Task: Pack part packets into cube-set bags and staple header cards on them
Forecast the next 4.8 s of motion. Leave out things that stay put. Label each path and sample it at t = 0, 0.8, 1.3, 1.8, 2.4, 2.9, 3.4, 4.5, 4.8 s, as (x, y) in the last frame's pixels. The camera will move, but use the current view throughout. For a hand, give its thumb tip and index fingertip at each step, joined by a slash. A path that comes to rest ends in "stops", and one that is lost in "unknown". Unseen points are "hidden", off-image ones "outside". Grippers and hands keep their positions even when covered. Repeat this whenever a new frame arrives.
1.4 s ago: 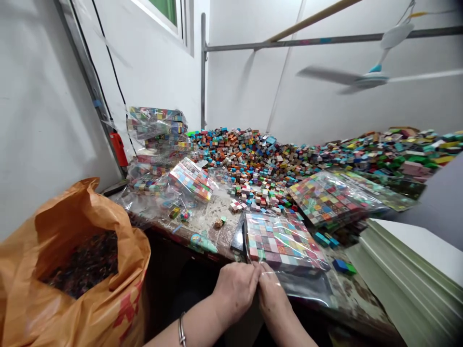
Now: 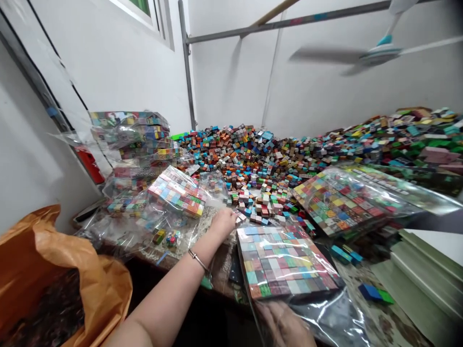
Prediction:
clear bag with colorful cube set: (288, 270) (287, 273) (287, 272) (281, 266) (273, 267) (275, 267) (271, 269) (265, 277) (261, 280)
left hand: (238, 215)/(235, 222) outside/(247, 338) (251, 328)/outside (244, 327)/outside (229, 314)/(229, 342) outside (322, 329)/(324, 345) (290, 327)/(291, 321) (271, 294)/(272, 302)
right hand: (264, 308)/(251, 305) (262, 301)/(257, 310) (251, 289)/(248, 301) (255, 295)/(247, 291) outside/(302, 337) (344, 315)/(351, 324) (323, 337)/outside outside outside

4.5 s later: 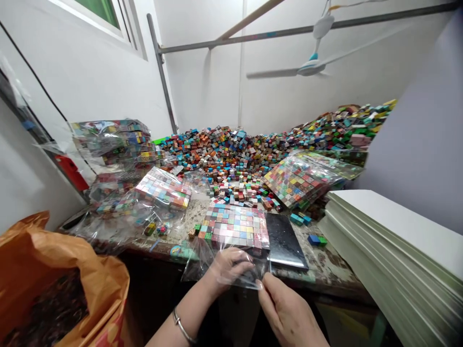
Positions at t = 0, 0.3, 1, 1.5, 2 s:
clear bag with colorful cube set: (235, 236) (233, 239) (238, 238) (247, 233) (240, 238)
left hand: (253, 264)/(255, 262) (241, 248)/(243, 256) (243, 251)/(244, 255) (242, 258)/(245, 254) (250, 263)/(255, 265)
right hand: (259, 283)/(267, 301) (250, 292)/(258, 310) (233, 208)/(237, 195) (216, 210)/(224, 199) (274, 249)/(273, 232)

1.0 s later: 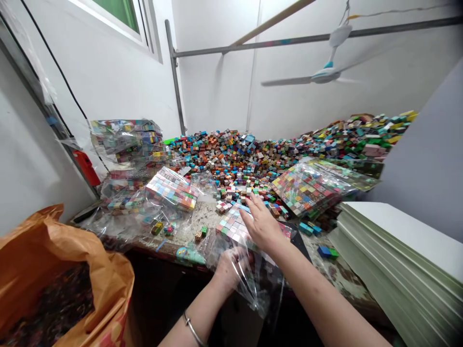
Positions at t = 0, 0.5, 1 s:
clear bag with colorful cube set: (247, 245) (256, 240) (249, 244)
left hand: (252, 259)/(253, 262) (250, 266)/(254, 262) (260, 272)/(265, 275)
right hand: (243, 213)/(247, 201) (225, 214)/(232, 203) (286, 260)/(284, 241)

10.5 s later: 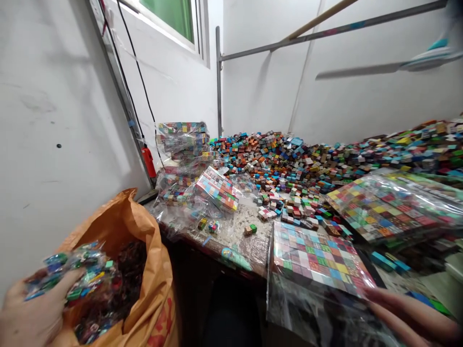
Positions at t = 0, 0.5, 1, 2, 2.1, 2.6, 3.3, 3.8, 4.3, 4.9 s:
large handful of small part packets: hidden hidden (98, 247) (260, 214) (261, 210) (261, 215) (252, 225) (256, 217) (258, 223) (258, 223)
small bunch of colorful part packets: hidden hidden hidden hidden hidden hidden hidden (280, 205) (311, 282) (326, 308)

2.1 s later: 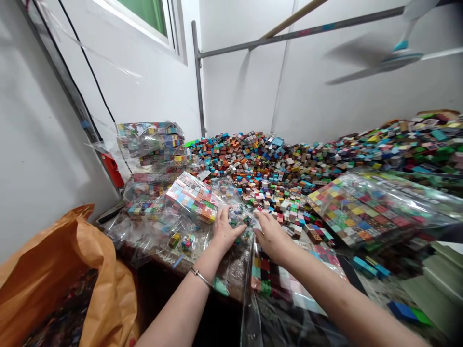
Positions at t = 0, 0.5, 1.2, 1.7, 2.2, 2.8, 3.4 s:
large handful of small part packets: (239, 220) (238, 227) (229, 239) (233, 228) (234, 236) stops
small bunch of colorful part packets: hidden hidden hidden (258, 213) (287, 320) outside outside
left hand: (244, 226)/(232, 207) (242, 250)/(225, 218) (234, 273)/(221, 235) (234, 264)/(228, 233) (242, 247)/(237, 246) (233, 234)/(237, 236) (225, 230)/(225, 229)
right hand: (256, 229)/(251, 216) (255, 214)/(258, 214) (241, 209)/(245, 211) (253, 209)/(258, 209) (274, 305)/(274, 298) outside/(287, 312) outside/(291, 321)

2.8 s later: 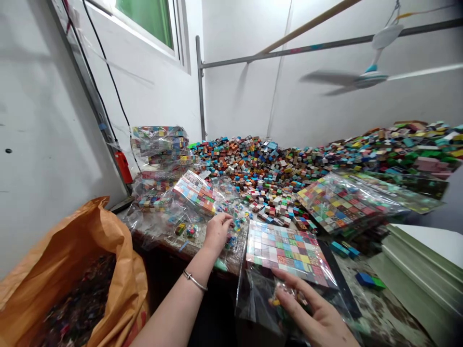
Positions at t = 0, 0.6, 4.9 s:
small bunch of colorful part packets: (283, 295) (287, 310) hidden
left hand: (232, 220)/(235, 221) (225, 216)/(225, 216) (213, 239)/(210, 227)

